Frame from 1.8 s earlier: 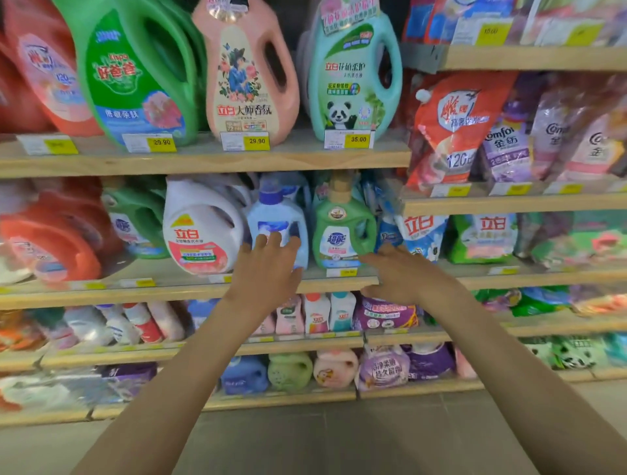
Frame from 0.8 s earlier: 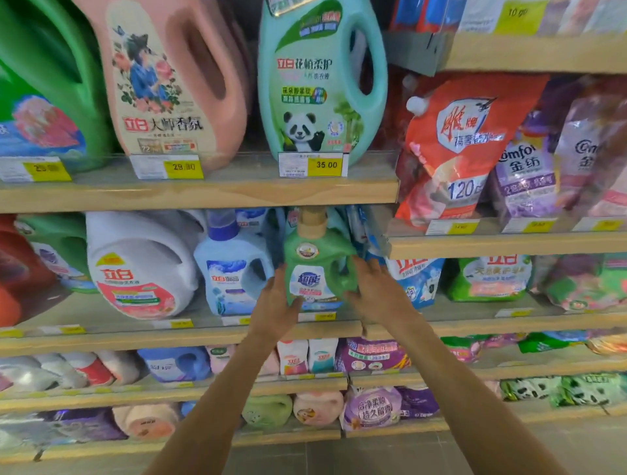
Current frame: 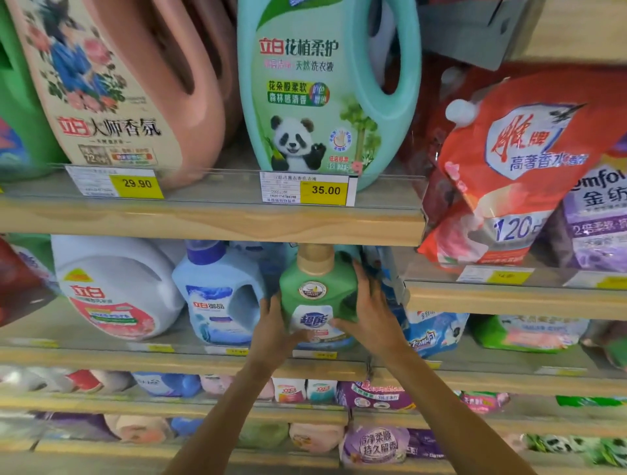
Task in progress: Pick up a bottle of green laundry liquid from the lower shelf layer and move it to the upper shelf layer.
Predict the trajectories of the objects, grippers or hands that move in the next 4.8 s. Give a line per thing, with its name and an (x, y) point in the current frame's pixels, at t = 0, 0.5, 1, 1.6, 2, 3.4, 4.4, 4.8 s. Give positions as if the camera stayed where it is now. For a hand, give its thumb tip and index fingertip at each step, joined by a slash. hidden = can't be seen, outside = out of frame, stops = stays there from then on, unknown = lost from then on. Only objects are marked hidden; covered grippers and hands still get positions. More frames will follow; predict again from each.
green detergent bottle with gold cap: (317, 299) (318, 302) (314, 323) (259, 375) outside outside outside outside
left hand: (313, 337)/(288, 298) (315, 335)/(290, 301) (315, 354)/(292, 315) (241, 420)/(214, 370) outside outside outside outside
right hand: (329, 324)/(357, 258) (328, 324)/(357, 260) (324, 347)/(345, 289) (277, 412)/(306, 302) outside/(184, 406) outside outside outside

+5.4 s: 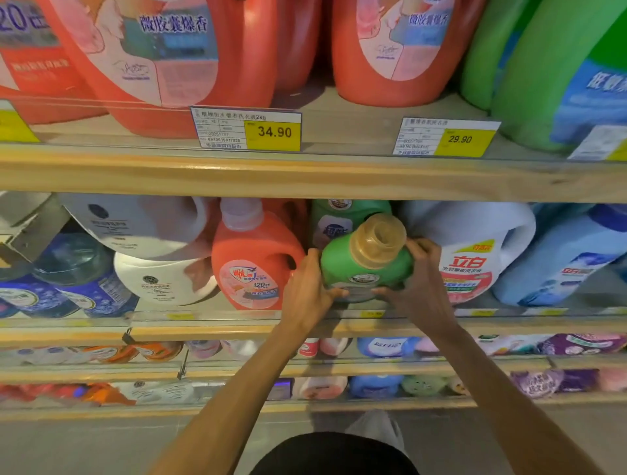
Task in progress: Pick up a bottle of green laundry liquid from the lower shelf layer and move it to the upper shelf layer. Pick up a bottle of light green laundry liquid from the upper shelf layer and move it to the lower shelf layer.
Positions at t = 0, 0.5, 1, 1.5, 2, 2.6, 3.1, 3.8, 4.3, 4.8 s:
green detergent bottle with gold cap: (364, 262) (358, 265) (350, 262) (344, 255) (344, 260) stops
left hand: (349, 291)/(322, 264) (342, 293)/(330, 258) (334, 290)/(314, 248) (346, 305)/(317, 263) (449, 338)/(426, 303) outside outside outside outside outside
right hand: (374, 296)/(401, 240) (369, 288)/(393, 229) (366, 281)/(393, 225) (404, 297)/(403, 245) (517, 359)/(507, 307) outside outside outside outside outside

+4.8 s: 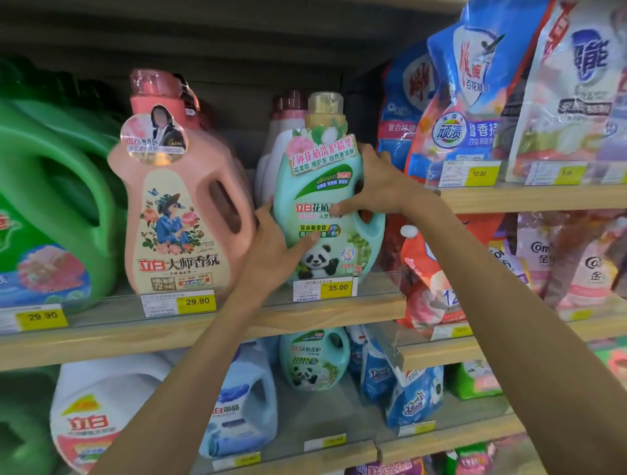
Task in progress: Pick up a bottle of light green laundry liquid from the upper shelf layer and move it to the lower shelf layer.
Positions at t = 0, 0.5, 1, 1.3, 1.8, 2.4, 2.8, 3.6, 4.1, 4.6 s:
light green detergent bottle with panda label: (327, 201) (336, 204) (337, 209) (337, 204) (370, 333) outside outside (343, 464) (327, 376) (324, 391)
left hand: (322, 233)/(277, 205) (322, 245)/(290, 218) (324, 262)/(287, 214) (315, 257)/(275, 200) (301, 346)/(296, 308) outside outside outside/(298, 456) (315, 411)/(289, 376) (305, 426)/(285, 385)
right hand: (331, 216)/(349, 154) (343, 215)/(354, 158) (351, 244)/(374, 153) (353, 245)/(388, 135) (378, 309)/(410, 244) outside outside (355, 454)/(361, 398) (341, 389)/(348, 341) (335, 406)/(339, 358)

